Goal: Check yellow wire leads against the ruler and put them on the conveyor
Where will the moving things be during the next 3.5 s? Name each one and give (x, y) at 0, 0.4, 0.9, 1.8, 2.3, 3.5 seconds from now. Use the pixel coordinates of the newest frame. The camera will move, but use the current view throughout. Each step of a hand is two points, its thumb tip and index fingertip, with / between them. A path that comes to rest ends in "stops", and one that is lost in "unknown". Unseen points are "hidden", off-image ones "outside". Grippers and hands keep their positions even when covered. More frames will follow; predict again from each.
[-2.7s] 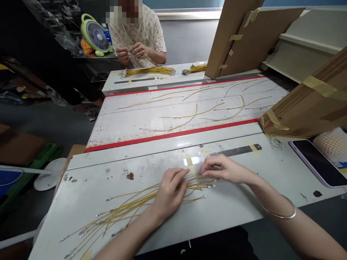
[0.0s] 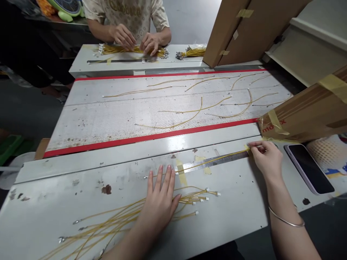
yellow wire lead: (198, 164) (199, 165) (193, 166) (202, 160) (173, 105) (169, 126)
left hand: (178, 191)/(176, 170) (177, 191)/(175, 171) (179, 192)/(175, 172) (185, 206)/(185, 182) (180, 205)/(186, 203) (192, 202)/(194, 203)
right hand: (254, 147)/(250, 145) (187, 164)/(187, 166) (181, 168)/(184, 172) (190, 149)/(193, 152) (152, 99)/(153, 103) (203, 196)/(200, 192)

